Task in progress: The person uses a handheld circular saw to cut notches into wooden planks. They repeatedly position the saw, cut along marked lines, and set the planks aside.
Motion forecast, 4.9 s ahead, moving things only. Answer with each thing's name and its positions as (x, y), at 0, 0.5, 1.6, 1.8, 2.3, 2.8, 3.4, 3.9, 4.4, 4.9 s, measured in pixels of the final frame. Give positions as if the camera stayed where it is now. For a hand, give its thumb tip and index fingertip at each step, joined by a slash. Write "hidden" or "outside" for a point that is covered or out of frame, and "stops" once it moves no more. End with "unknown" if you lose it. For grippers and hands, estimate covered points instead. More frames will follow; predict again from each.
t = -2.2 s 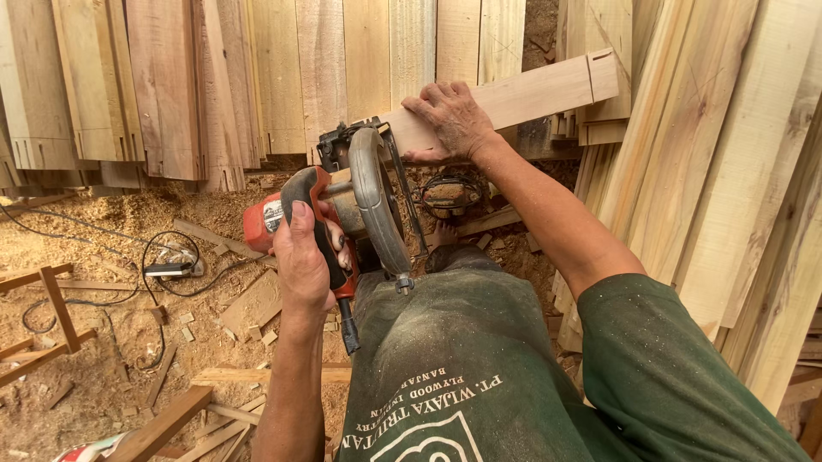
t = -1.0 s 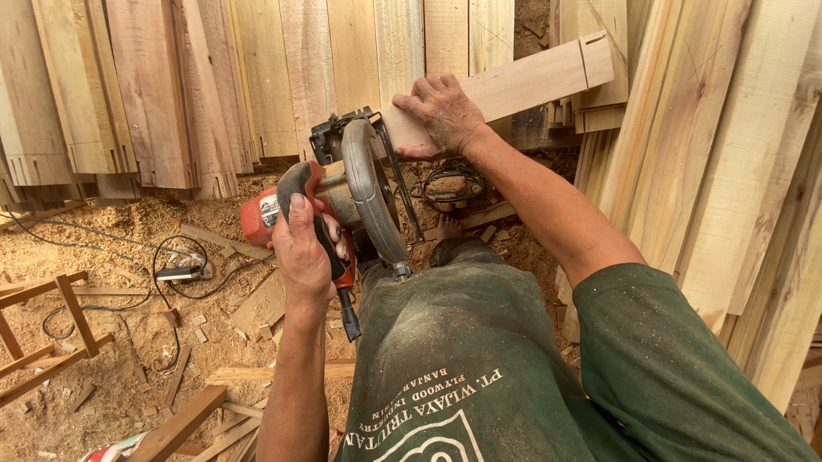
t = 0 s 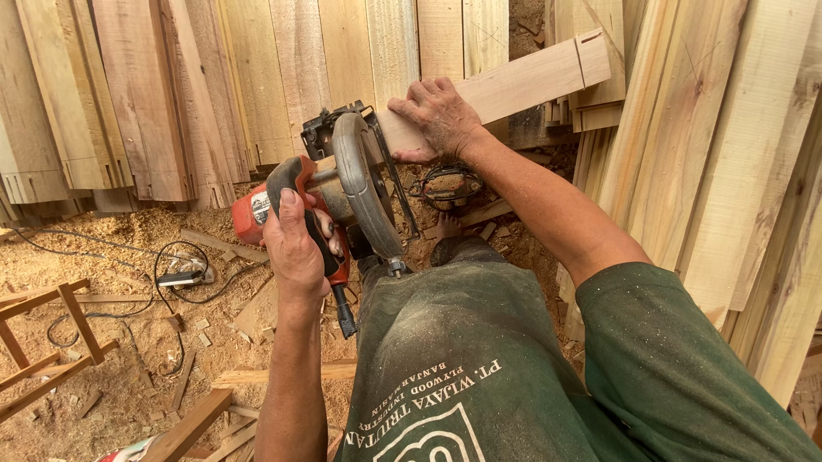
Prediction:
red and grey circular saw: (324, 198) (321, 191) (315, 168) (314, 165) (311, 155) (306, 142) (297, 115) (272, 156) (256, 262) (248, 290)
pinkish notched wooden plank: (485, 94) (485, 94) (485, 94) (486, 93) (487, 94) (487, 93) (489, 93) (483, 99) (477, 96) (466, 107)
left hand: (285, 193)/(314, 203) (282, 186)/(310, 197) (272, 160)/(303, 173) (272, 156)/(303, 171) (267, 144)/(299, 160) (260, 129)/(293, 147) (241, 91)/(278, 116) (213, 151)/(261, 161) (212, 274)/(244, 262) (211, 302)/(250, 288)
right hand: (394, 161)/(396, 101) (395, 161)/(397, 102) (400, 158)/(399, 102) (399, 158)/(400, 102) (400, 158)/(399, 101) (401, 158)/(400, 101) (402, 157)/(402, 101) (401, 161)/(401, 104) (371, 175)/(355, 114) (363, 174)/(350, 120)

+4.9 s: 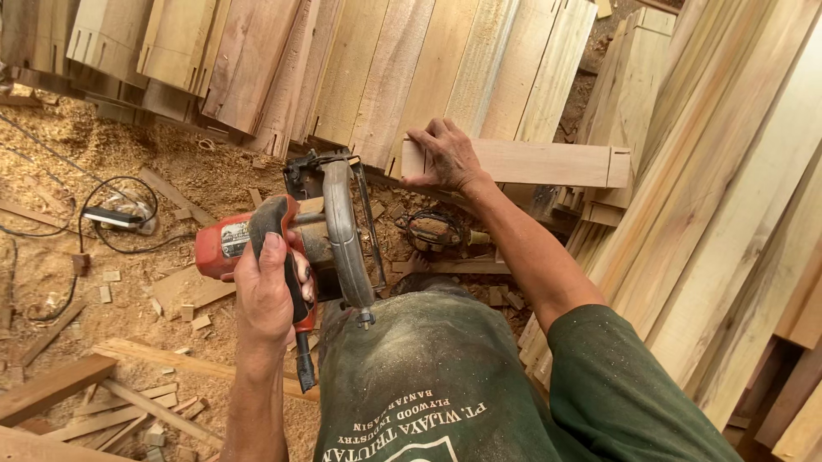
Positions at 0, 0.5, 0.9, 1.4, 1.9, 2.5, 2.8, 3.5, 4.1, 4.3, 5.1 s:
red and grey circular saw: (301, 240) (338, 239) (397, 223) (412, 206) (415, 202) (417, 195) (417, 189) (419, 172) (422, 157) (423, 149) (427, 116)
pinkish notched wooden plank: (515, 163) (526, 167) (534, 163) (542, 165) (546, 166) (548, 165) stops
left hand: (268, 237)/(296, 240) (310, 233)/(333, 219) (375, 205)/(394, 214) (386, 184)/(398, 202) (390, 180)/(400, 200) (393, 173)/(400, 191) (394, 165)/(400, 184) (395, 145)/(402, 166) (396, 129)/(402, 154) (398, 120)/(404, 147) (402, 79)/(411, 111)
right hand: (403, 183)/(411, 133) (443, 185)/(457, 134) (445, 180)/(463, 136) (443, 180)/(458, 138) (444, 182)/(459, 139) (446, 182)/(459, 139) stops

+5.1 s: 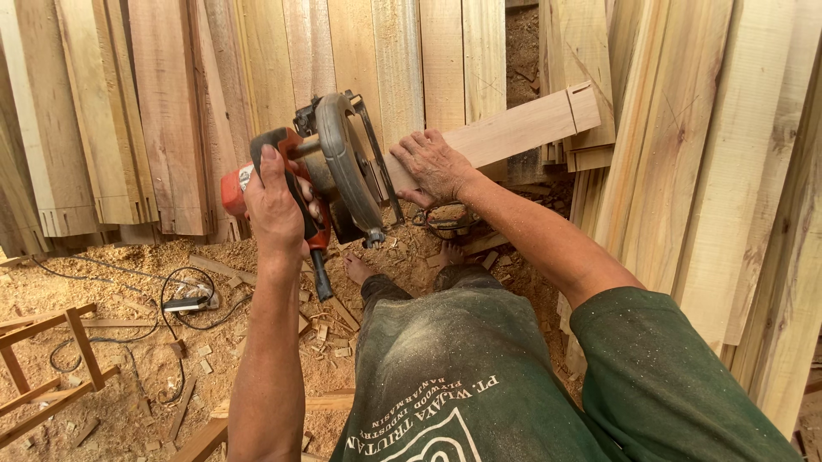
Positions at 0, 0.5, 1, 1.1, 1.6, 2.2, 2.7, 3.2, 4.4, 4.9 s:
red and grey circular saw: (312, 167) (270, 215) (238, 327) (240, 331) (249, 326) (282, 301) (277, 306) (280, 303) (288, 302) (288, 300)
pinkish notched wooden plank: (483, 142) (471, 153) (466, 162) (466, 162) (448, 194) (524, 138) (523, 106) (515, 94) (509, 109) (506, 87)
small pinkish wood offcut: hidden hidden (368, 161) (396, 117) (447, 37) stops
left hand: (264, 148)/(298, 166) (218, 213)/(261, 204) (194, 337)/(230, 311) (202, 346)/(234, 314) (202, 339)/(229, 305) (227, 307)/(262, 294) (224, 313)/(257, 298) (232, 306)/(261, 292) (238, 298)/(265, 288) (238, 298)/(263, 288)
right hand: (401, 195)/(399, 150) (398, 198)/(395, 153) (355, 177)/(368, 125) (376, 145)/(416, 87) (480, 226)/(487, 177) (506, 158)/(544, 149) (503, 126)/(549, 97) (504, 86)/(536, 61) (500, 178)/(491, 191) (484, 171)/(489, 185)

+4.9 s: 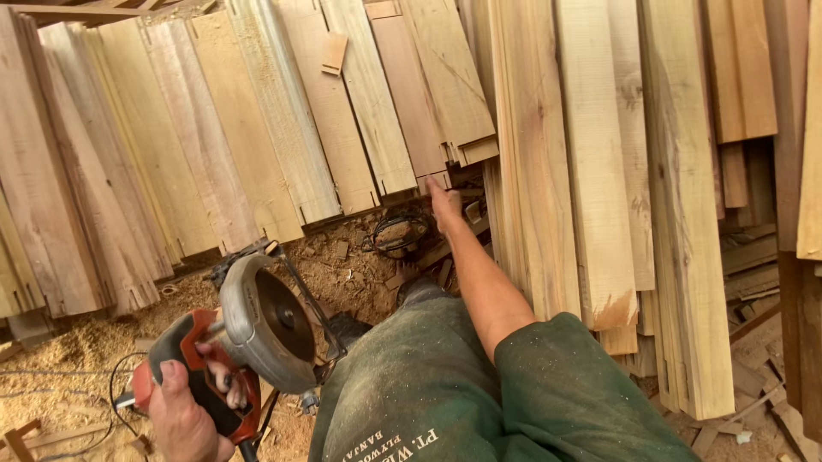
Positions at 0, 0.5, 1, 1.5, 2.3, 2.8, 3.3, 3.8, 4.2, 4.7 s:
red and grey circular saw: (226, 343) (234, 327) (231, 328) (232, 330) (241, 329) (239, 340) (233, 349) (230, 338) (256, 303) (262, 287)
pale greenish-yellow wooden plank: (370, 95) (370, 95) (370, 95) (370, 95) (400, 139) (399, 151) (355, 179) (376, 163) (384, 172) (391, 168)
left hand: (166, 353)/(199, 336) (174, 337)/(205, 320) (171, 339)/(208, 326) (173, 343)/(210, 329) (197, 340)/(227, 334) (194, 354)/(222, 340) (187, 366)/(217, 347) (185, 354)/(218, 337) (211, 307)/(249, 298) (214, 291)/(253, 285)
right hand: (427, 170)/(438, 181) (427, 175)/(440, 189) (433, 184)/(435, 200) (429, 163)/(432, 174) (414, 237)/(447, 185) (435, 229)/(443, 175) (445, 188)/(423, 136) (344, 204)/(330, 152) (342, 217)/(337, 162) (340, 218)/(328, 164)

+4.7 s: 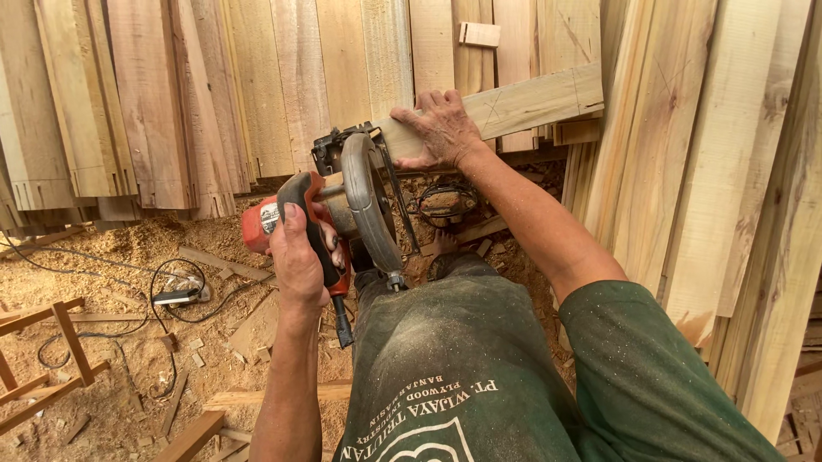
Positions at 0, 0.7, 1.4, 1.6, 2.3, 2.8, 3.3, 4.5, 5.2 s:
red and grey circular saw: (330, 212) (331, 205) (329, 200) (329, 199) (327, 192) (326, 186) (325, 180) (323, 155) (320, 130)
left hand: (287, 205)/(320, 210) (295, 199)/(321, 210) (292, 192)/(319, 204) (292, 192)/(319, 204) (290, 186)/(317, 197) (288, 180)/(314, 193) (286, 172)/(314, 185) (282, 144)/(311, 162) (276, 117)/(304, 139)

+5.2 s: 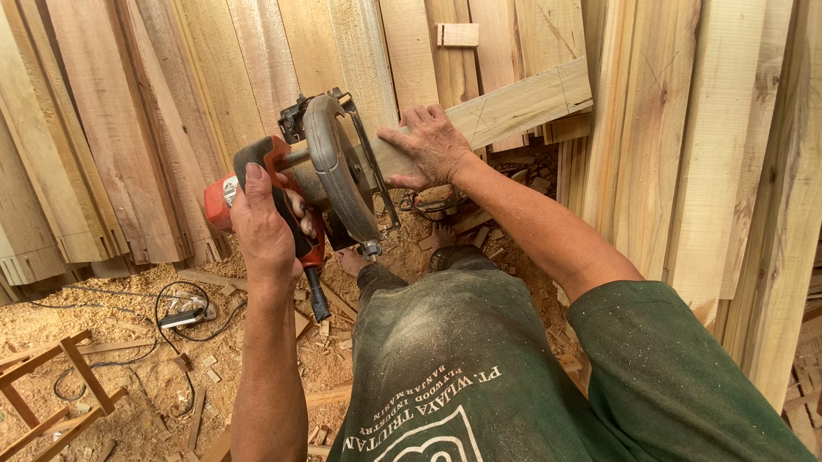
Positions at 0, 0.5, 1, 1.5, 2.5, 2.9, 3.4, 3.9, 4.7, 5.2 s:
red and grey circular saw: (298, 173) (281, 138) (295, 227) (317, 255) (307, 205) (296, 172) (257, 243) (240, 347) (269, 345) (320, 309)
left hand: (250, 169)/(283, 183) (228, 120)/(266, 145) (247, 228)/(287, 232) (276, 256)/(304, 261) (260, 199)/(291, 209) (243, 162)/(279, 179) (196, 253)/(243, 245) (196, 367)/(234, 343) (230, 368)/(264, 340) (282, 321)/(313, 307)
right hand: (390, 185)/(384, 131) (392, 184)/(385, 130) (387, 185)/(382, 133) (385, 189)/(379, 132) (388, 186)/(384, 133) (389, 184)/(385, 131) (392, 185)/(384, 132) (371, 188)/(366, 179) (427, 170)/(420, 100) (420, 193)/(400, 131)

